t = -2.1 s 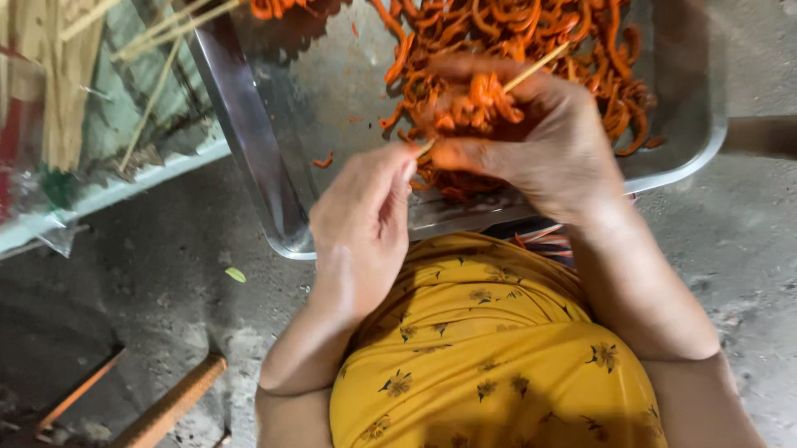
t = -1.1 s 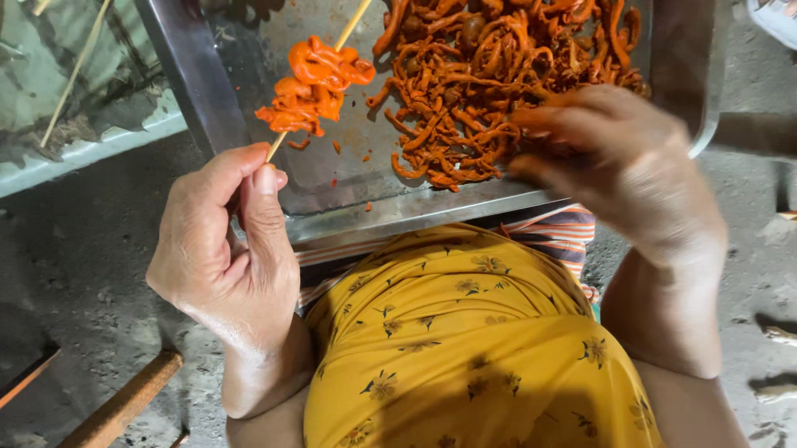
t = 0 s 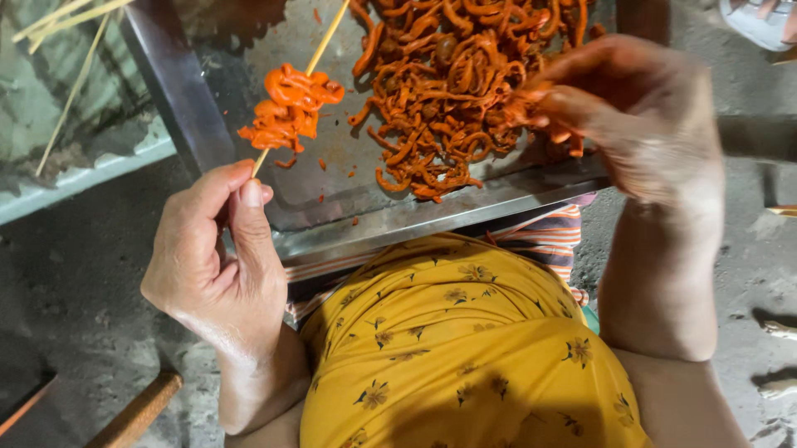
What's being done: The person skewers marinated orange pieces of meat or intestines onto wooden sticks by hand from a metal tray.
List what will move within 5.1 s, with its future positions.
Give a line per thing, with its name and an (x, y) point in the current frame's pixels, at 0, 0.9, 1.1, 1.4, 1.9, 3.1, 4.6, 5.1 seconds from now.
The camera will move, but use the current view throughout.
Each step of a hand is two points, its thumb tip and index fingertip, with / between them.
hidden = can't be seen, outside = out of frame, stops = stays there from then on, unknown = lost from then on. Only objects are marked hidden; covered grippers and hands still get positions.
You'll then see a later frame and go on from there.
wooden skewer with orange intestines: (293, 107) (342, 128) (353, 137) (385, 143) (436, 148) (420, 134) (430, 125) (349, 118)
short orange intestine strand: hidden (534, 85) (554, 93) (513, 107) (501, 102) (468, 94) (445, 112) (364, 105)
left hand: (251, 176)/(246, 176) (288, 187)/(283, 183) (296, 191)/(289, 178) (323, 195)/(320, 182) (375, 191)/(368, 178) (361, 182)/(356, 168) (372, 178)/(368, 160) (301, 182)/(293, 175)
right hand: (556, 106)/(553, 82) (580, 97)/(567, 74) (606, 114)/(588, 80) (560, 86)/(555, 68) (532, 79)/(516, 66) (484, 122)/(481, 50) (608, 89)/(552, 48) (529, 136)/(529, 111)

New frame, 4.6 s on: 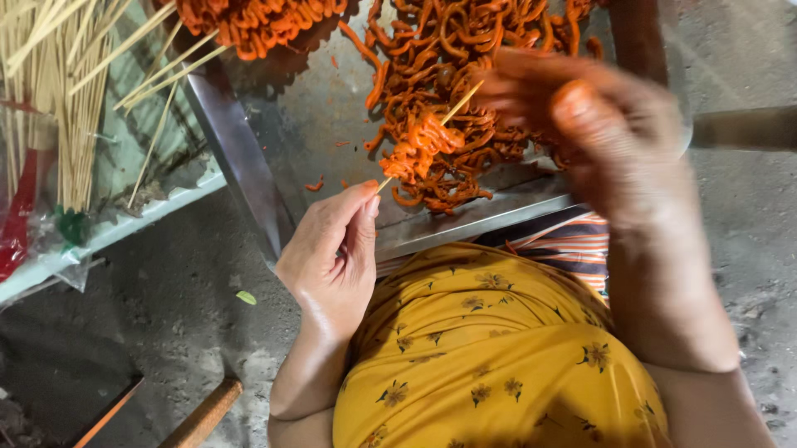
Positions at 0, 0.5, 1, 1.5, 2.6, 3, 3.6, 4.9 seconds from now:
wooden skewer with orange intestines: (423, 144) (347, 145) (343, 151) (353, 151) (434, 160) (430, 167) (421, 151) (424, 154)
short orange intestine strand: (436, 131) (360, 132) (355, 138) (366, 137) hidden hidden hidden hidden
thin orange intestine strand: hidden hidden hidden (520, 139) (501, 115) (497, 119) (465, 104) (479, 101)
left hand: (373, 197)/(366, 181) (308, 206)/(300, 200) (303, 209)/(292, 199) (312, 207)/(301, 197) (379, 204)/(371, 193) (376, 209)/(370, 190) (367, 202)/(360, 189) (371, 200)/(363, 188)
right hand: (570, 106)/(523, 66) (526, 145)/(520, 122) (490, 158)/(488, 135) (530, 157)/(549, 127) (526, 101)/(513, 90) (520, 112)/(508, 98) (498, 153)/(492, 92) (528, 101)/(522, 81)

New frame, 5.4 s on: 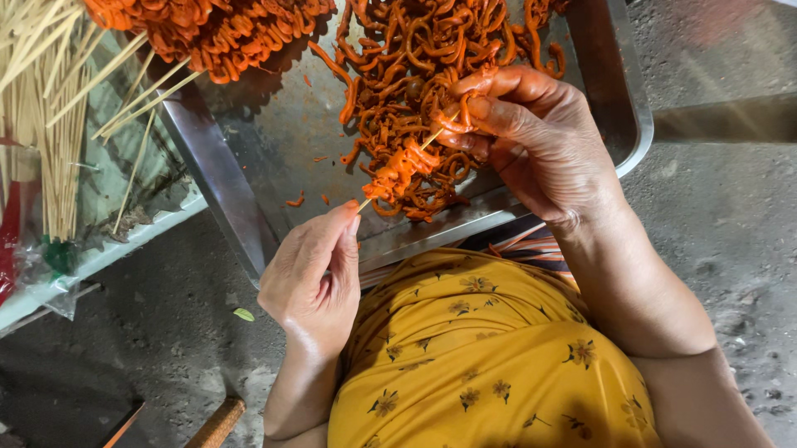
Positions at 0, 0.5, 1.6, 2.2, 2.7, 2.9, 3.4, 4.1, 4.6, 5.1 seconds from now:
wooden skewer with orange intestines: (402, 169) (406, 171) (398, 169) (397, 174) (406, 173) (405, 169) (412, 152) (397, 140) (413, 146) (391, 129)
thin orange intestine strand: (453, 112) (453, 117) (448, 108) (447, 128) (445, 130) (428, 136) (425, 134) (410, 121) (426, 128) (401, 108)
left hand: (354, 215)/(345, 202) (351, 220)/(347, 203) (353, 219)/(341, 207) (348, 224)/(337, 210) (353, 222)/(346, 209) (352, 221)/(346, 206) (365, 208)/(357, 194) (352, 207)/(348, 193) (367, 212)/(361, 196) (347, 200)/(344, 186)
right hand: (487, 105)/(477, 88) (482, 112)/(474, 95) (489, 105)/(481, 83) (474, 131)/(479, 112) (484, 111)/(471, 98) (471, 123)/(448, 107) (423, 165)/(419, 127) (445, 159)/(443, 132) (458, 149)/(457, 147) (475, 191)/(465, 168)

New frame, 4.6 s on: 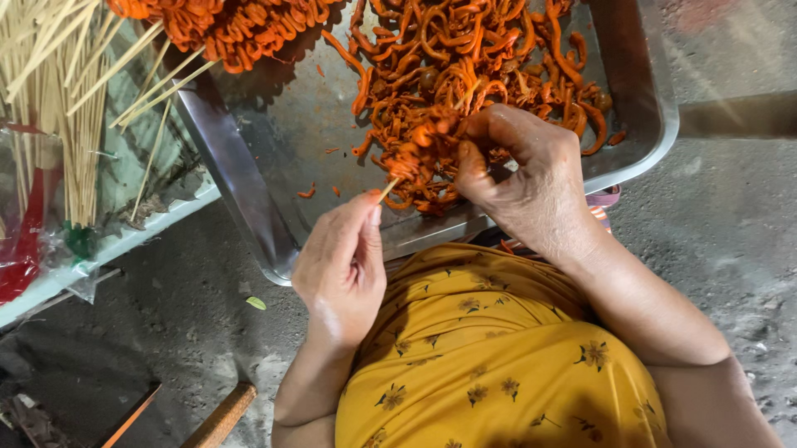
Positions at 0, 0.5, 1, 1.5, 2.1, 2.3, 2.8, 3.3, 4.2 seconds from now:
wooden skewer with orange intestines: (426, 143) (404, 126) (437, 159) (431, 151) (294, 145) (286, 147) (293, 151) (302, 155) (292, 155)
thin orange intestine strand: (440, 126) (415, 105) (453, 138) (450, 129) (304, 113) (295, 113) (303, 118) (313, 123) (300, 121)
left hand: (378, 208)/(372, 192) (358, 197)/(356, 182) (380, 214)/(376, 201) (376, 203)/(372, 190) (263, 212)/(256, 209) (258, 212)/(252, 209) (262, 216)/(257, 216) (268, 220)/(263, 219) (260, 224)/(255, 223)
right hand: (471, 148)/(470, 145) (487, 190)/(477, 166) (476, 175)/(468, 101) (460, 148)/(460, 94) (501, 103)/(505, 85) (564, 83)/(558, 72) (611, 112)/(628, 76) (492, 96)/(491, 83) (459, 102)/(435, 76)

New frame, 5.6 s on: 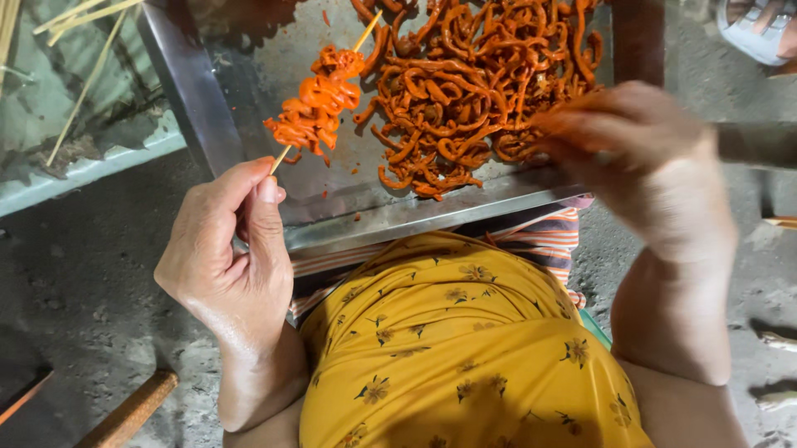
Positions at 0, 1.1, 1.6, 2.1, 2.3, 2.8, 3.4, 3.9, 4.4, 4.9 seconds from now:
wooden skewer with orange intestines: (319, 102) (361, 108) (403, 166) (426, 119) (431, 112) (453, 123) (471, 114) (466, 115) (480, 112) (470, 107)
long orange intestine strand: hidden (566, 132) (495, 163) (523, 95) (531, 75) (529, 83) (529, 89) (523, 95) (510, 90) (546, 80)
left hand: (268, 171)/(260, 163) (299, 173)/(297, 162) (357, 212)/(356, 201) (373, 172)/(374, 159) (373, 164)/(374, 150) (395, 166)/(393, 150) (407, 156)/(409, 142) (393, 149)/(398, 134) (413, 160)/(415, 139) (400, 150)/(399, 135)
right hand: (545, 134)/(543, 111) (603, 108)/(568, 94) (507, 164)/(479, 137) (541, 88)/(532, 68) (547, 92)/(540, 45) (567, 65)/(538, 64) (565, 66)/(543, 63) (554, 76)/(539, 74) (528, 85)/(522, 89) (585, 79)/(588, 57)

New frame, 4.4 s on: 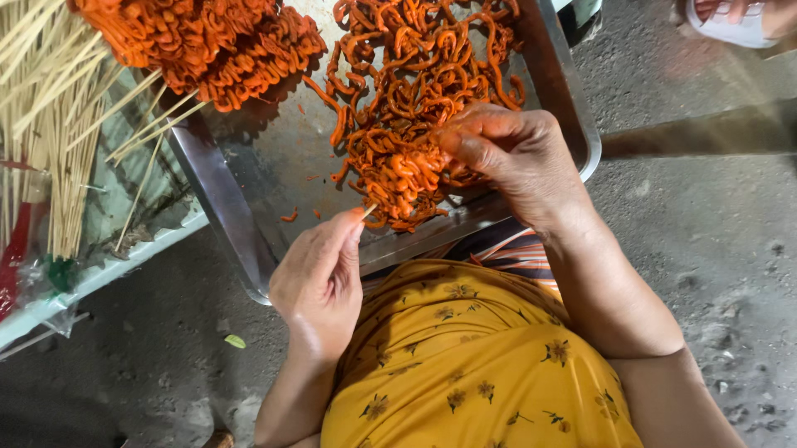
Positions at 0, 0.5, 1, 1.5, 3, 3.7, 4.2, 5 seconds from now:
long orange intestine strand: (436, 149) (461, 138) (449, 131) (449, 134) (444, 150) (434, 133) (442, 129) (442, 121)
right hand: (449, 143)/(447, 147) (493, 132)/(493, 113) (482, 117)/(474, 107) (479, 126)/(479, 114) (466, 144)/(462, 126) (481, 115)/(454, 115) (466, 136)/(455, 124) (472, 123)/(464, 112)

